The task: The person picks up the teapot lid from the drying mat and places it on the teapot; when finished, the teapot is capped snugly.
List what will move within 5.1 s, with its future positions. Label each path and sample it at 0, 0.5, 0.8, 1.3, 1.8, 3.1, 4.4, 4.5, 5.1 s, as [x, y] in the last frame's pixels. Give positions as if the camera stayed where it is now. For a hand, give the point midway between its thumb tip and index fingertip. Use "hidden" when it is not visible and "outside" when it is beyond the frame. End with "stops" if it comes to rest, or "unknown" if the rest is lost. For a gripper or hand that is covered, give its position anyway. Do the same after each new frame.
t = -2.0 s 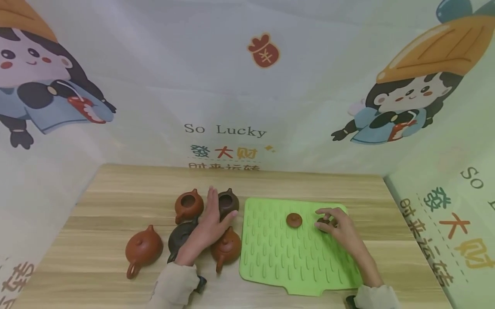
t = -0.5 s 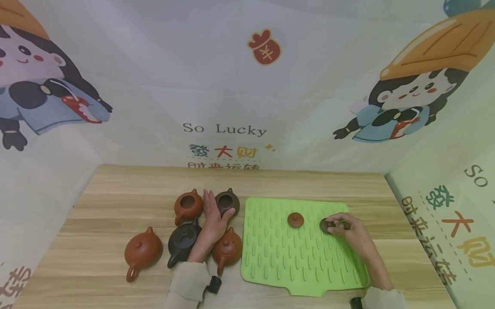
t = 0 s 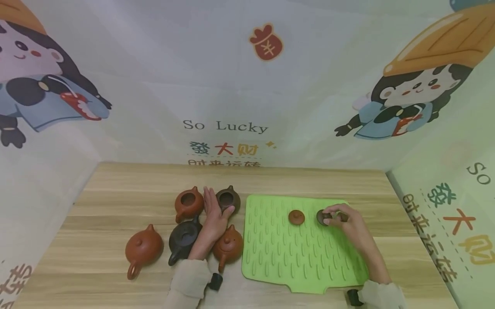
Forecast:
dark brown teapot lid: [324, 217] [310, 209] [302, 207] [283, 204] [270, 202] [230, 198] stops
right hand: [312, 212] [300, 204] [292, 203] [274, 200] [262, 198] [226, 195] [219, 195] [220, 194] [236, 189]

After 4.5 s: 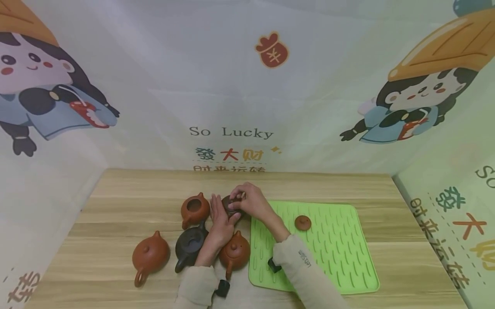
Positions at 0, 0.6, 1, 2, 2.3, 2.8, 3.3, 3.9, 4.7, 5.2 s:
red-brown teapot lid: [303, 223] [303, 223] [303, 223] [302, 222] [303, 223] [303, 224] [297, 221] [283, 217] [258, 213] [243, 211]
right hand: [225, 200] [242, 194] [289, 198] [292, 216] [292, 217] [292, 217] [287, 215] [275, 212] [252, 208] [238, 206]

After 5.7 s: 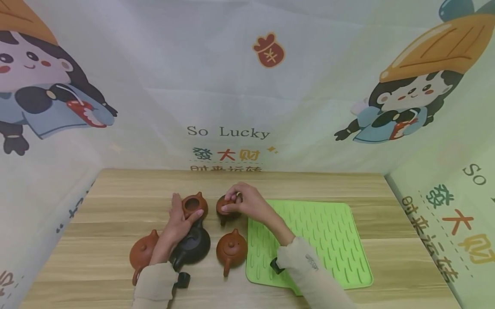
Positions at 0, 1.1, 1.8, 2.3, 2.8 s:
red-brown teapot lid: [225, 206] [195, 203] [190, 204] stops
right hand: [220, 202] [193, 198] stops

